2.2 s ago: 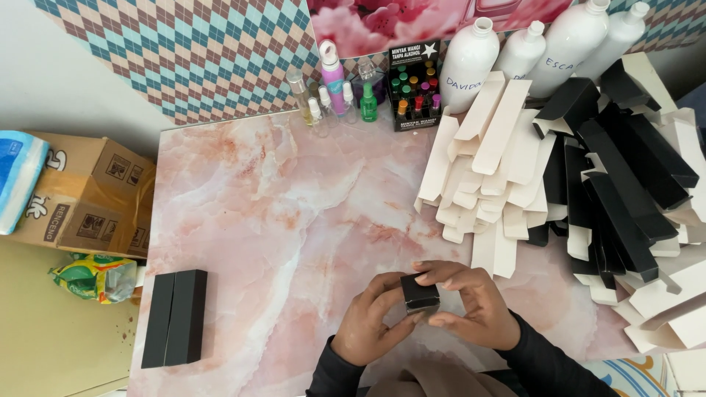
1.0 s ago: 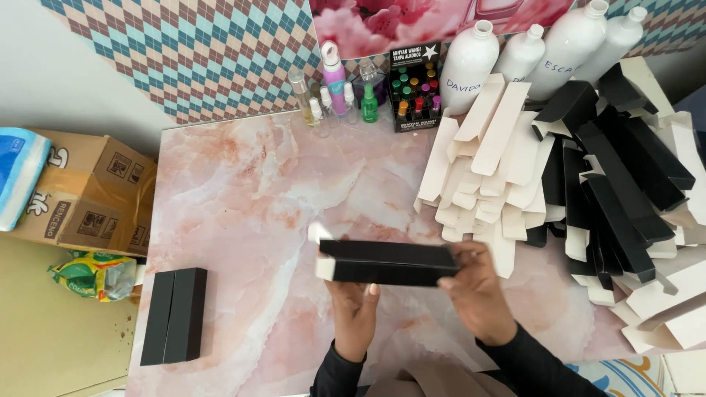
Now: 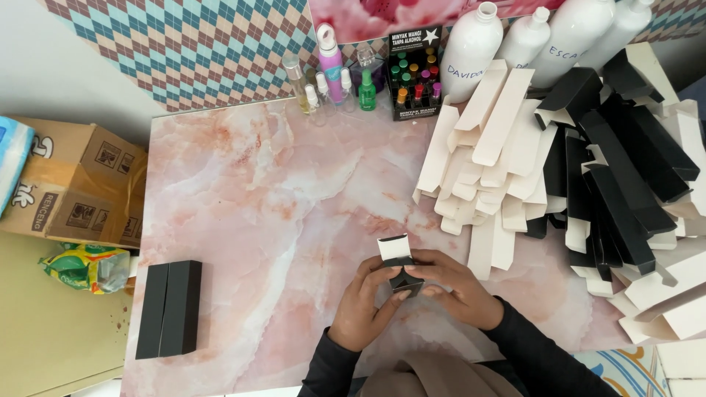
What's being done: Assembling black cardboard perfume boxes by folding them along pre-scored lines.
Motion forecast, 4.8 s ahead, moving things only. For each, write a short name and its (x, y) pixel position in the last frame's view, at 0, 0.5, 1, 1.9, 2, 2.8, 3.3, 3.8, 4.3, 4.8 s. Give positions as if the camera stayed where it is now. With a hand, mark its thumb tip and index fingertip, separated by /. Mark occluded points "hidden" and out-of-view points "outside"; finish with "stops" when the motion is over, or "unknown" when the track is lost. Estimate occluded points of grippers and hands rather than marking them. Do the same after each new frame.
black cardboard perfume box: (402, 273) (406, 274) (410, 274) (405, 267) (406, 266) (406, 277) (406, 275) (405, 273) (399, 285) (396, 289)
left hand: (403, 292)/(396, 267) (405, 295)/(404, 277) (403, 293)/(397, 286) (406, 292)/(396, 282) (406, 289)/(398, 282) (401, 295)/(397, 280) (404, 294)/(397, 280) (400, 287)/(398, 284) (379, 278)/(375, 268) (373, 260)/(372, 239)
right hand: (427, 289)/(406, 269) (422, 287)/(413, 283) (419, 295)/(420, 293) (419, 278)/(414, 277) (417, 274)/(418, 276) (424, 292)/(422, 285) (429, 288)/(419, 285) (424, 293)/(414, 285) (409, 291)/(400, 266) (396, 262)/(390, 240)

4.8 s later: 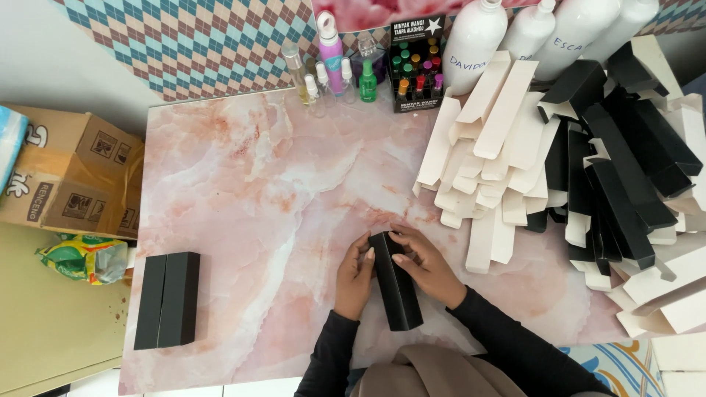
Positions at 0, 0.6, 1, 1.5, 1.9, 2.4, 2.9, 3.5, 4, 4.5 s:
black cardboard perfume box: (395, 281) (384, 280) (386, 278) (388, 268) (388, 267) (329, 270) (226, 292) (199, 293) stops
left hand: (372, 252)/(371, 232) (401, 335)/(371, 263) (400, 329)/(380, 269) (398, 316)/(376, 270) (398, 313)/(390, 272) (324, 319)/(323, 297) (225, 347)/(216, 328) (204, 345)/(189, 326) (225, 336)/(201, 322) (381, 301)/(399, 272)
right hand: (396, 255)/(390, 233) (374, 278)/(381, 227) (376, 229)/(384, 236) (381, 279)/(377, 212) (387, 212)/(386, 209) (340, 257)/(340, 233) (242, 295)/(220, 263) (213, 294)/(189, 265) (232, 295)/(217, 262) (364, 288)/(353, 281)

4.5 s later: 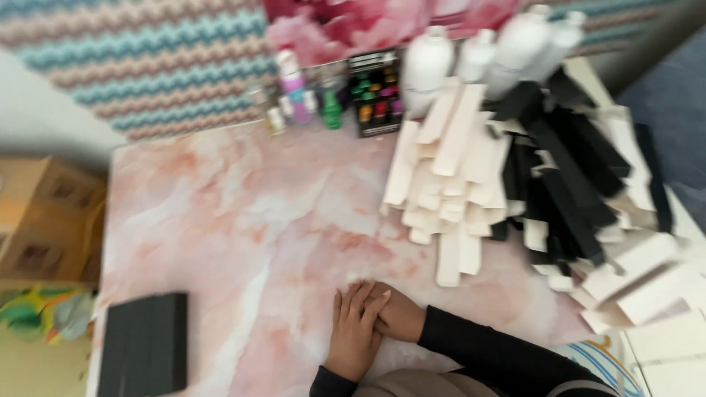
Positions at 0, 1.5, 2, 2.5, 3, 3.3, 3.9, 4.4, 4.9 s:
black cardboard perfume box with white-lined flaps: (569, 217) (639, 192) (453, 251) (389, 279) (387, 278) (390, 281) (391, 287) (392, 288) (392, 269)
left hand: (373, 324)/(389, 293) (616, 220)/(588, 187) (436, 251)/(398, 219) (387, 274)/(377, 251) (401, 283)/(376, 248) (403, 286)/(376, 246) (400, 286)/(375, 247) (401, 286)/(375, 246) (399, 270)/(377, 222)
right hand: (355, 311)/(344, 304) (605, 223)/(597, 202) (454, 259)/(455, 233) (397, 265)/(394, 248) (389, 247)/(386, 232) (389, 246)/(386, 231) (388, 244)/(385, 232) (389, 246)/(386, 233) (389, 242)/(387, 224)

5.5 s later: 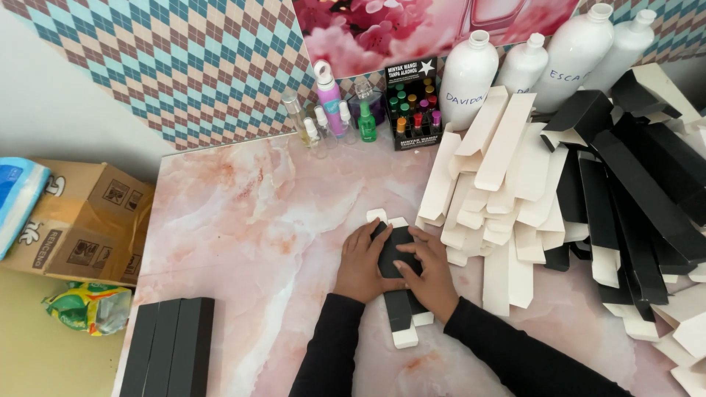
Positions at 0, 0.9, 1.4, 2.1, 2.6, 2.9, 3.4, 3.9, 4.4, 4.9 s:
black cardboard perfume box with white-lined flaps: (397, 273) (383, 273) (399, 297) (387, 300) (385, 304) (386, 307) (385, 305) (384, 302) (382, 301) (353, 236)
left hand: (410, 283)/(391, 227) (374, 250)/(368, 222) (384, 256)/(387, 248) (387, 256)/(377, 244) (386, 258)/(379, 246) (388, 259)/(389, 253) (387, 252)/(388, 251) (382, 250)/(383, 248) (384, 258)/(383, 242) (370, 236)/(355, 229)
right hand: (398, 262)/(397, 248) (396, 259)/(398, 233) (402, 249)/(397, 236) (396, 257)/(397, 237) (395, 254)/(391, 255) (395, 257)/(393, 261) (396, 254)/(395, 255) (391, 263)/(391, 243) (396, 259)/(393, 248) (393, 259)/(400, 253)

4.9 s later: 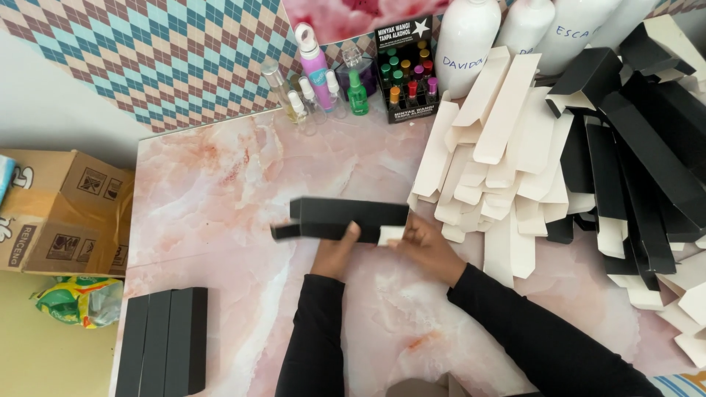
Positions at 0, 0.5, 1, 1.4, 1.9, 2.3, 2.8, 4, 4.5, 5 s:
black cardboard perfume box with white-lined flaps: (346, 219) (381, 255) (386, 274) (392, 279) (392, 283) (385, 288) (382, 269) (383, 238) (345, 236) (345, 233)
left hand: (364, 219)/(348, 211) (393, 255)/(393, 231) (383, 239)/(377, 220) (379, 238)/(382, 228) (378, 236)/(380, 216) (385, 231)/(384, 247) (356, 213)/(361, 237) (390, 258)/(379, 226) (350, 231)/(358, 218) (338, 222)/(350, 218)
right hand: (389, 241)/(396, 234) (396, 238)/(393, 205) (402, 224)/(400, 227) (398, 228)/(401, 223) (390, 232)/(387, 228) (392, 232)/(388, 235) (407, 221)/(392, 225) (390, 263)/(406, 230) (388, 258)/(385, 233) (394, 258)/(394, 255)

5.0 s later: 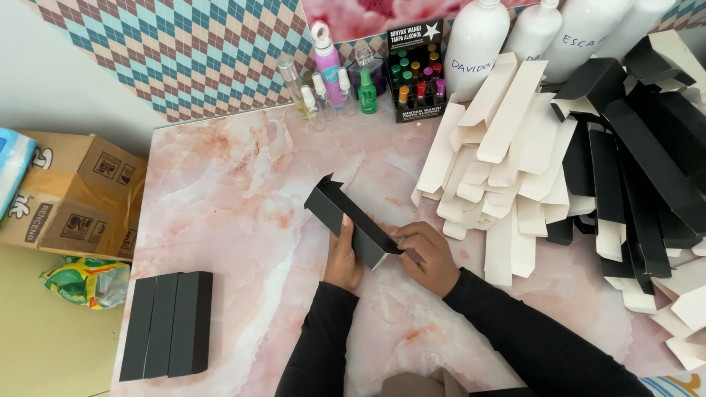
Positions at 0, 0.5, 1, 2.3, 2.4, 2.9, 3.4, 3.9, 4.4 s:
black cardboard perfume box with white-lined flaps: (351, 223) (349, 222) (362, 224) (348, 216) (352, 216) (360, 221) (366, 212) (395, 208) (401, 206)
left hand: (345, 212)/(356, 209) (348, 215)/(355, 210) (364, 224)/(353, 203) (355, 214)/(341, 195) (360, 216)/(344, 197) (373, 224)/(351, 202) (369, 204)/(369, 190) (374, 201)/(405, 194) (383, 199)/(405, 194)
right hand: (397, 249)/(397, 247) (385, 262)/(386, 250) (407, 234)/(405, 235) (407, 233)/(398, 231) (397, 234)/(400, 227) (398, 233)/(403, 240) (399, 242)/(425, 218) (438, 241)/(437, 229) (440, 234)/(441, 219)

